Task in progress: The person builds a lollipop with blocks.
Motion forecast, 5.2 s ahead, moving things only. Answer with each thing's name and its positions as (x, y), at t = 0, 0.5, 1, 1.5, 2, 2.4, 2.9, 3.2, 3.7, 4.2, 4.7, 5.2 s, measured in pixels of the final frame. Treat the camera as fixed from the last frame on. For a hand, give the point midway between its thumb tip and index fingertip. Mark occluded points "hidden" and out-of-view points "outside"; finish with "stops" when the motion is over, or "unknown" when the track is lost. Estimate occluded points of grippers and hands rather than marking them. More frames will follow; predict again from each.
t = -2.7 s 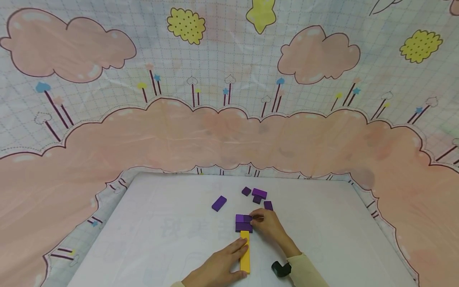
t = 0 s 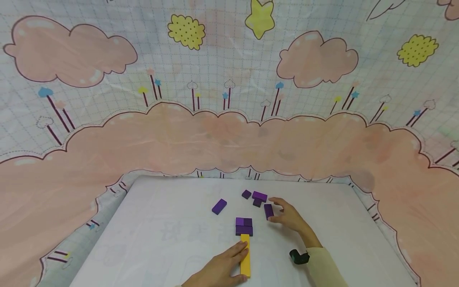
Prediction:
dark purple rectangular block: (269, 211) (269, 211) (269, 212) (268, 214) (264, 215) (260, 216) (257, 217) stops
right hand: (263, 208) (264, 212) (263, 212) (262, 214) (258, 215) (253, 216) (252, 217) stops

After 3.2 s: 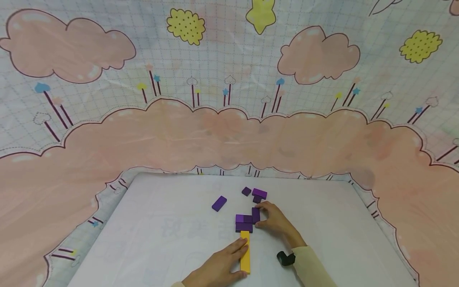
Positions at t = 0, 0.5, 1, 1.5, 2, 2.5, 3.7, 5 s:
left hand: (244, 261) (245, 261) (245, 261) (236, 245) (218, 219) (211, 205) (214, 205) (216, 206)

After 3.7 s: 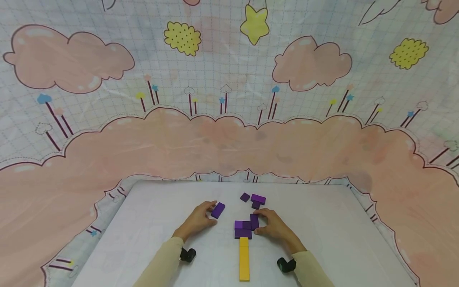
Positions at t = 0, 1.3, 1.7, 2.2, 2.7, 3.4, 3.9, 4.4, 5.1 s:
violet rectangular block: (218, 210) (218, 212) (218, 213) (218, 215) (224, 217) (229, 219) stops
left hand: (213, 211) (215, 212) (215, 214) (214, 216) (221, 218) (225, 220) stops

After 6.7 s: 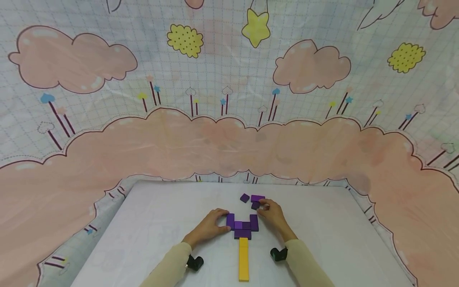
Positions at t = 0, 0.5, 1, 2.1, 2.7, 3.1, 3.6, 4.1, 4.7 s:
dark purple square block: (255, 206) (255, 206) (255, 207) (252, 205) (246, 209) (242, 213) (239, 214) stops
right hand: (254, 207) (253, 207) (252, 207) (250, 207) (243, 210) (239, 213) (237, 214) stops

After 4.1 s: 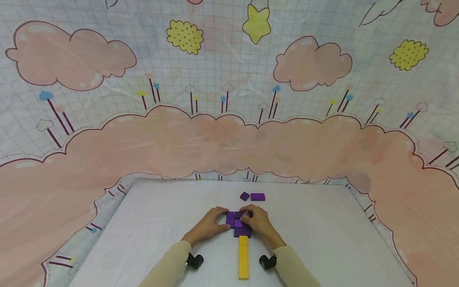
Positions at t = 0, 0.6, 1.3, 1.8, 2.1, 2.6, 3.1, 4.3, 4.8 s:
right hand: (235, 214) (236, 214) (242, 207) (246, 197) (245, 196) (246, 198) (244, 197) stops

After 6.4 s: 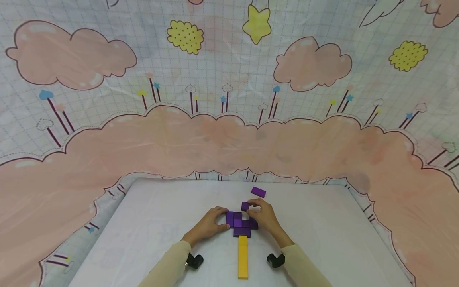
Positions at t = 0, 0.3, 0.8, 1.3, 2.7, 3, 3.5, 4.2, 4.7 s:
purple square block: (245, 206) (246, 209) (247, 212) (246, 213) stops
right hand: (243, 207) (243, 210) (244, 212) (243, 213) (245, 210) (249, 203) (257, 193) stops

